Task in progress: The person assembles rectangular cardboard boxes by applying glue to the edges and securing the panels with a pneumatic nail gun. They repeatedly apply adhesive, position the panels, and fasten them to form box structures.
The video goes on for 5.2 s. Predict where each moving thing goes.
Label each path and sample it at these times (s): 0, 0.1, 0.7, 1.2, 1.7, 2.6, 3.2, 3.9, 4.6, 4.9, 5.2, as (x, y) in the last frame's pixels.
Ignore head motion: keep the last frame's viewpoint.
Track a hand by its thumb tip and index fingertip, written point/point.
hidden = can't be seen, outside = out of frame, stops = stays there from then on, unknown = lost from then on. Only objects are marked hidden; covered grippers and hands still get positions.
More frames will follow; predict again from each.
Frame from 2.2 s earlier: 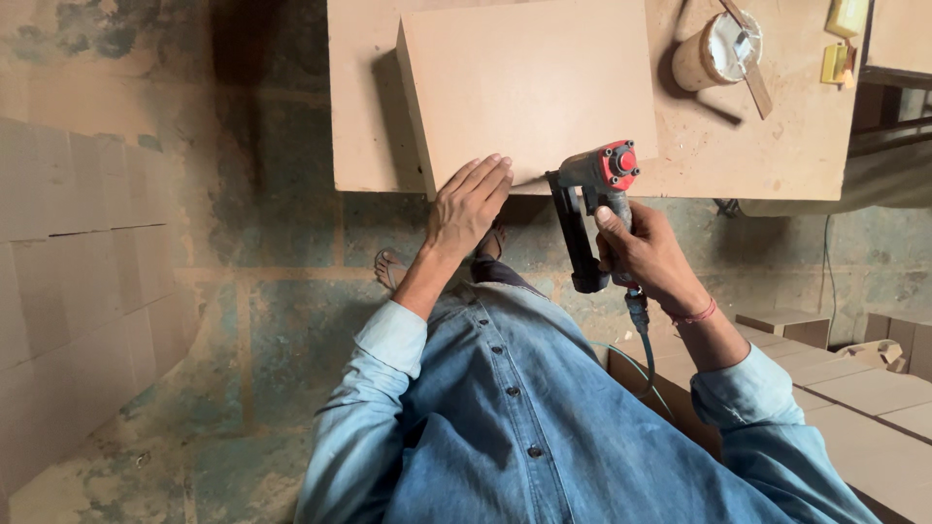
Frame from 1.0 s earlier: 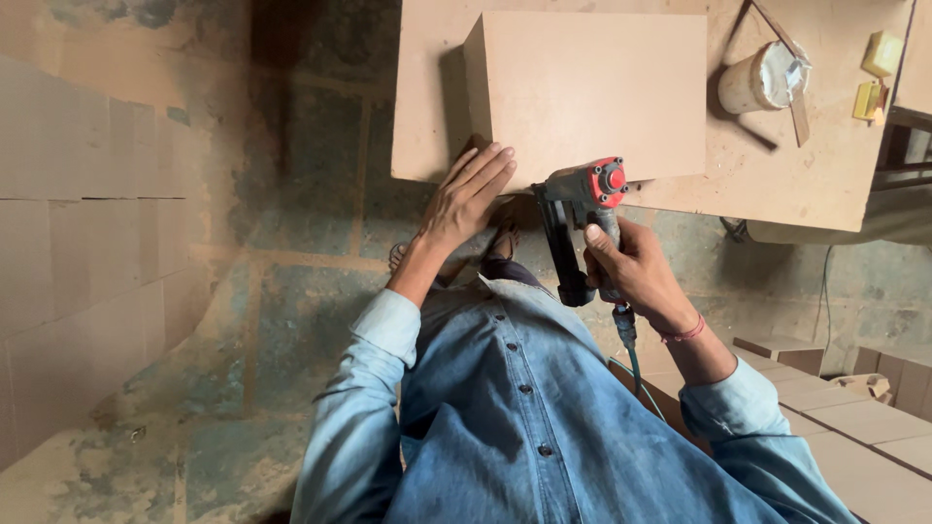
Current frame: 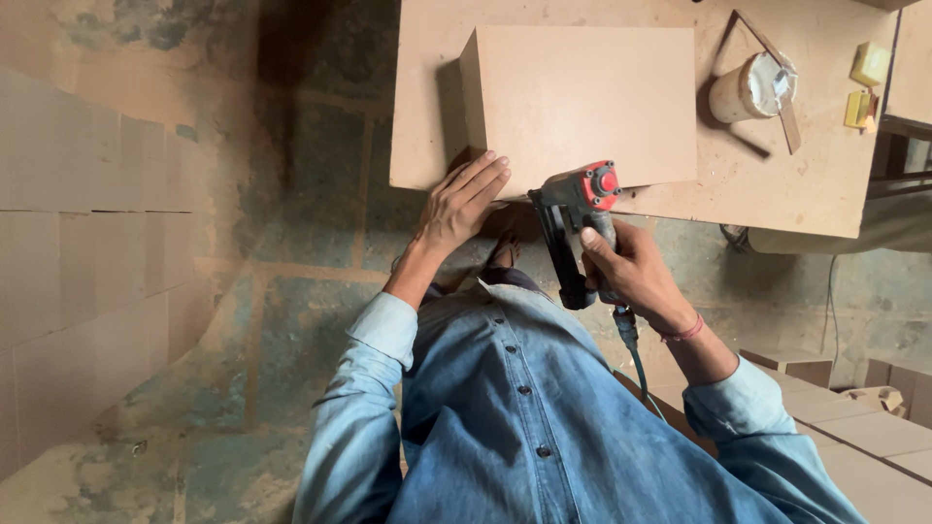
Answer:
closed tan board box: (580, 108) (578, 108) (558, 154) (539, 149) (490, 13) outside outside stops
red and grey pneumatic nail gun: (581, 223) (592, 224) (760, 231) (819, 185) (815, 167) (825, 166) (820, 171) (814, 173) (827, 169) (810, 170) (831, 172)
left hand: (484, 188)/(509, 170) (492, 193)/(505, 170) (489, 207)/(449, 189) (479, 222)/(457, 207) (469, 209)/(447, 166) outside (829, 132)/(762, 63) (641, 167)/(626, 117) (537, 287)/(515, 255) (531, 267)/(512, 236) (527, 224)/(511, 195)
right hand: (582, 231)/(590, 256) (598, 231)/(599, 255) (797, 222)/(750, 230) (853, 177)/(825, 170) (825, 162)/(809, 163) (840, 158)/(818, 159) (829, 169)/(804, 177) (825, 173)/(798, 180) (831, 156)/(807, 172) (822, 156)/(833, 167) outside

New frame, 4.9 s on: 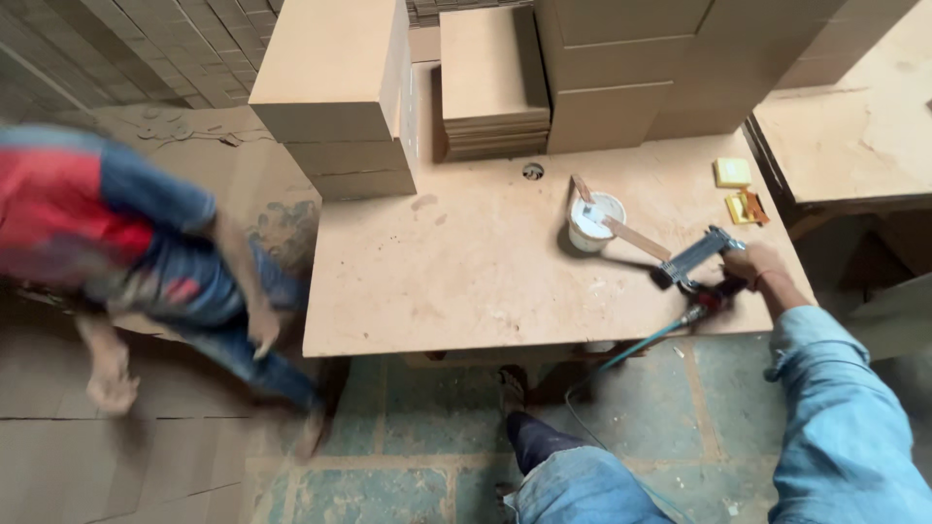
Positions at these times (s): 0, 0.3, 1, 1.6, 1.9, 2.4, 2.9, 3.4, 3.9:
red and grey pneumatic nail gun: (709, 271) (731, 272) stops
open rectangular box frame: hidden outside outside (426, 274) (443, 274) (436, 277) (436, 277) (436, 277) (423, 275)
flat wooden glue spreader stick: (633, 237) (633, 237) (633, 237) (633, 237) (620, 231) (643, 233) (622, 225) (622, 247) (590, 284)
left hand: (436, 407)/(416, 381) (440, 370)/(425, 347) (415, 344)/(405, 325) (345, 322)/(346, 313) (367, 338)/(365, 338) (378, 354)/(353, 353) (406, 361)/(388, 354) (405, 357)/(368, 345) (429, 340)/(410, 334)
right hand: (711, 256)/(738, 262) outside outside (510, 330)/(505, 317) (609, 244)/(625, 214) (665, 254)/(658, 223) (630, 233)/(628, 213) (648, 246)/(644, 237) (605, 297)/(597, 294)

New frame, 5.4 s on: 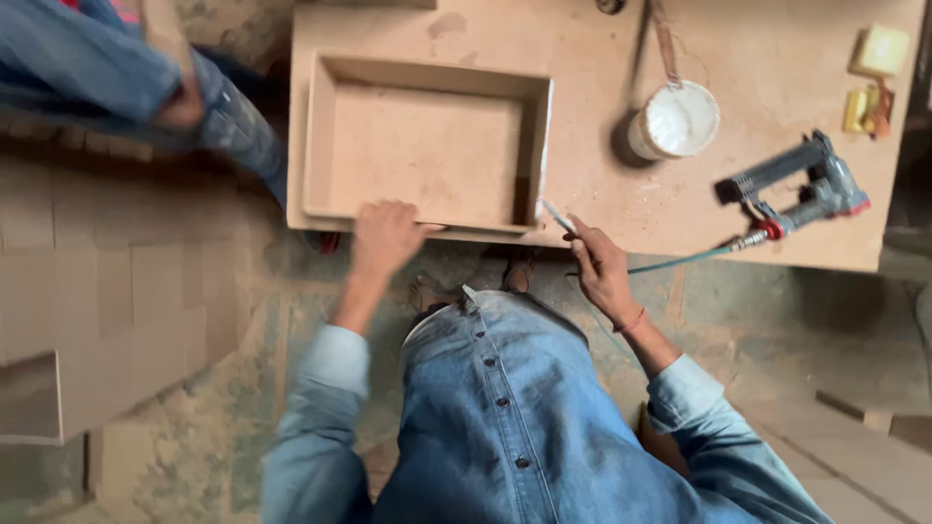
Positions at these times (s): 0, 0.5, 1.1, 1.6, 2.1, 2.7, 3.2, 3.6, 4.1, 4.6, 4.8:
open rectangular box frame: (428, 143) (472, 144) (472, 144) (472, 146) (440, 126) (446, 136) (442, 131) (430, 151) stops
flat wooden glue spreader stick: (564, 223) (534, 245) (528, 220) (436, 261) (524, 248) (427, 272) (380, 291) (530, 285) (442, 253) (368, 258) (347, 254)
left hand: (436, 227)/(409, 219) (418, 230)/(405, 210) (350, 229)/(339, 204) (386, 219)/(379, 176) (427, 210)/(420, 214) (357, 187)/(360, 164) (378, 202)/(381, 157) (491, 228)/(478, 223) (339, 219)/(331, 207) (308, 259)/(310, 250) (307, 258)/(309, 248)
right hand: (574, 243)/(570, 217) (560, 266)/(557, 237) (541, 255)/(552, 223) (459, 276)/(460, 257) (530, 271)/(543, 249) (464, 294)/(453, 268) (419, 309)/(413, 277) (536, 302)/(555, 281) (474, 278)/(467, 243) (410, 291)/(401, 247) (389, 276)/(376, 236)

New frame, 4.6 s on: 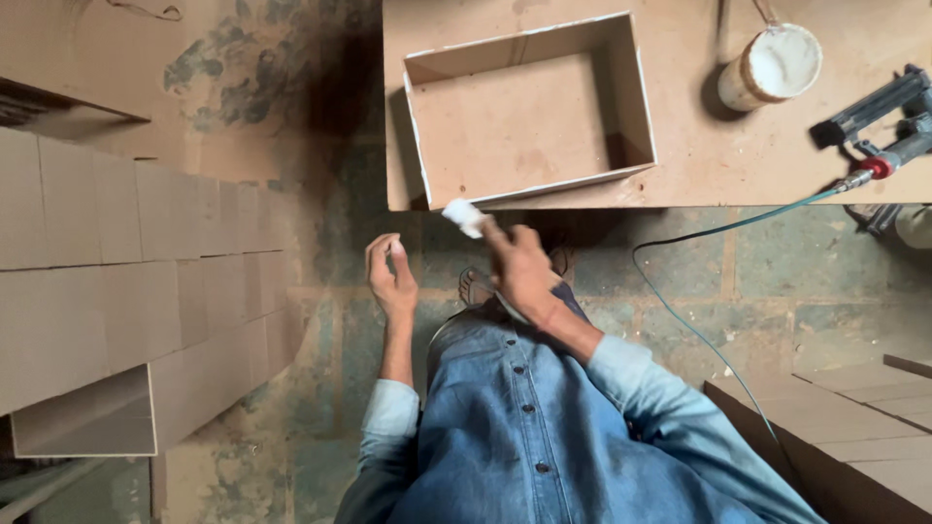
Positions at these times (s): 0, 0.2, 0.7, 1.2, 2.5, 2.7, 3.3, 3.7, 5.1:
open rectangular box frame: (529, 111) (529, 111) (529, 111) (518, 119) (548, 99) (548, 99) (555, 146) (559, 176) (554, 182)
flat wooden glue spreader stick: (478, 227) (461, 222) (672, 205) (792, 144) (857, 68) stops
flat rectangular board panel: hidden hidden hidden hidden outside outside (563, 70) (552, 89) (557, 95)
left hand: (395, 244)/(394, 236) (394, 243)/(393, 234) (401, 232)/(401, 224) (412, 182)/(398, 174) (450, 250)/(426, 253) (469, 197)/(446, 185) (512, 205)/(436, 122) (499, 195)/(440, 114) (476, 196)/(452, 157)
right hand: (496, 269)/(487, 224) (477, 255)/(465, 214) (660, 224)/(675, 198) (764, 168)/(761, 162) outside outside (684, 76)/(685, 50) (657, 96)/(662, 69) (681, 165)/(685, 151)

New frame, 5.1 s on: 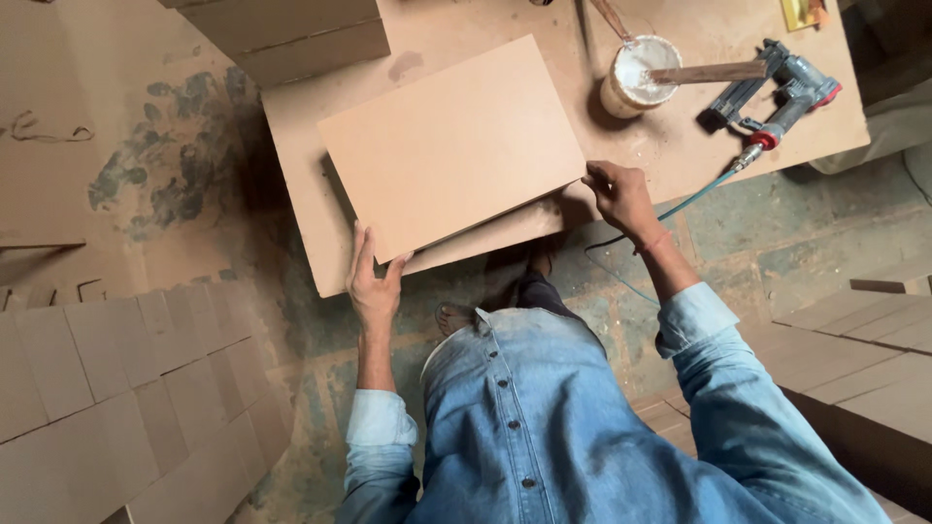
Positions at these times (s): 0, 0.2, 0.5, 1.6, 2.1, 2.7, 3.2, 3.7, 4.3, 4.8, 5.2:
red and grey pneumatic nail gun: (775, 96) (775, 96) (775, 96) (762, 99) (741, 171) (630, 193) (626, 190) (620, 193) (559, 218) (543, 225) (489, 245)
open rectangular box frame: (473, 226) (476, 223) (477, 219) (472, 217) (472, 219) (475, 224) (475, 225) (474, 225) (471, 226) (465, 228) (353, 181)
right hand: (586, 180)/(587, 166) (587, 176)/(583, 161) (584, 176)/(578, 163) (755, 80)/(758, 75) (757, 136)/(740, 155) (637, 190)/(651, 215) (633, 192)/(649, 215) (626, 193)/(644, 214) (572, 218)/(592, 232) (559, 225)/(575, 238) (511, 246)/(530, 255)

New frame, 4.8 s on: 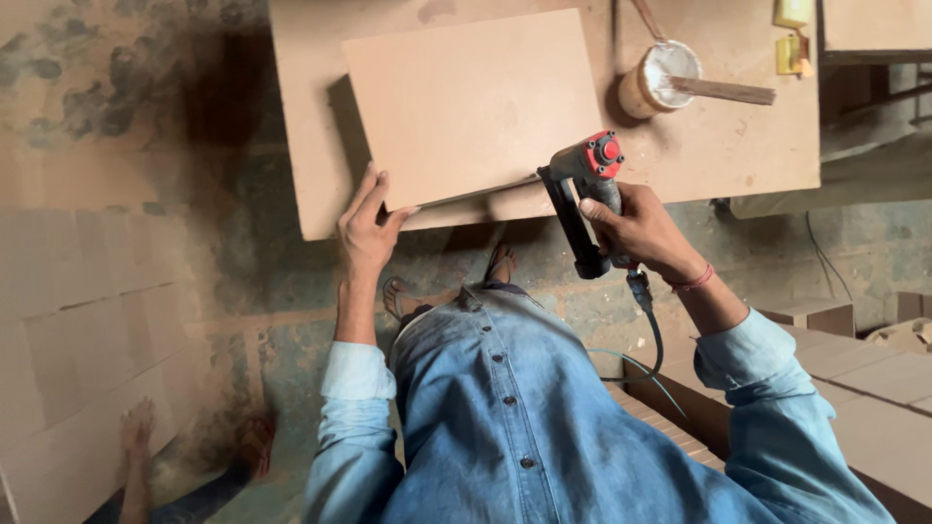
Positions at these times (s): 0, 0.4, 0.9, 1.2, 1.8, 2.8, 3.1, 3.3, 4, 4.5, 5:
red and grey pneumatic nail gun: (585, 195) (539, 204) (493, 214) (453, 219) (451, 218) (587, 218) (629, 197) (649, 186) (652, 63) (627, 62) (624, 91)
open rectangular box frame: (473, 194) (362, 120) (361, 124) (355, 121) (354, 119) (494, 145) (527, 152) (519, 176) (529, 169) (531, 170) hidden
flat rectangular board panel: (473, 108) (475, 106) (475, 109) (469, 105) (468, 105) (417, 116) (424, 110) (428, 107) (416, 106) (412, 109) (420, 113)
left hand: (412, 209)/(384, 173) (408, 205)/(390, 174) (400, 211)/(390, 174) (383, 226)/(386, 175) (376, 225)/(387, 175) (360, 77)/(302, 38) (506, 110)/(481, 50) (546, 107)/(533, 57) (550, 101)/(542, 69) (556, 92)/(546, 68) (540, 153)/(526, 127)
right hand: (582, 203)/(593, 219) (534, 215)/(547, 228) (492, 227)/(510, 239) (450, 235)/(468, 244) (447, 235)/(473, 246) (587, 241)/(583, 207) (623, 215)/(622, 196) (644, 200)/(645, 189) (644, 83)/(656, 86) (624, 81)/(645, 76) (625, 118)/(639, 110)

